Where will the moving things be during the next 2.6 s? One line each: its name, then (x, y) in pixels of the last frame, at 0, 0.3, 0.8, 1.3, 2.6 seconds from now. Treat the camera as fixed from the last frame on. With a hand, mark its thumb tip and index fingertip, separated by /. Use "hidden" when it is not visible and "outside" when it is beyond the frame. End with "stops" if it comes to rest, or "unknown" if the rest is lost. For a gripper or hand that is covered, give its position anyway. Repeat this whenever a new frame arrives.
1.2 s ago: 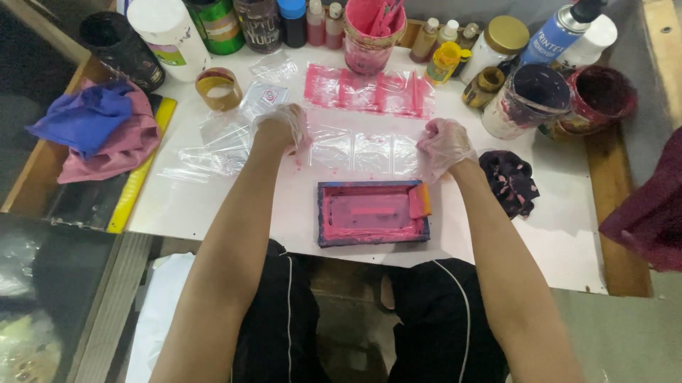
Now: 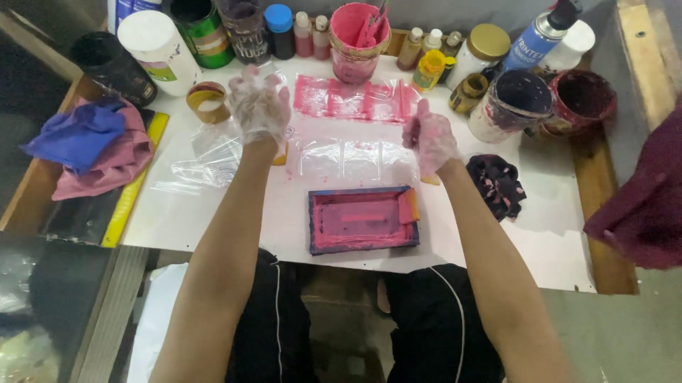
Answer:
black ink-stained rag: (497, 186) (497, 186) (491, 184) (396, 136) (492, 163)
left hand: (283, 91)/(279, 86) (387, 98)/(380, 76) (404, 111)/(401, 97) (432, 123)/(420, 86) (387, 107)/(388, 108)
right hand: (422, 101)/(405, 130) (471, 103)/(427, 114) (485, 175)/(486, 165) (410, 106)/(406, 109) (480, 153)/(480, 148)

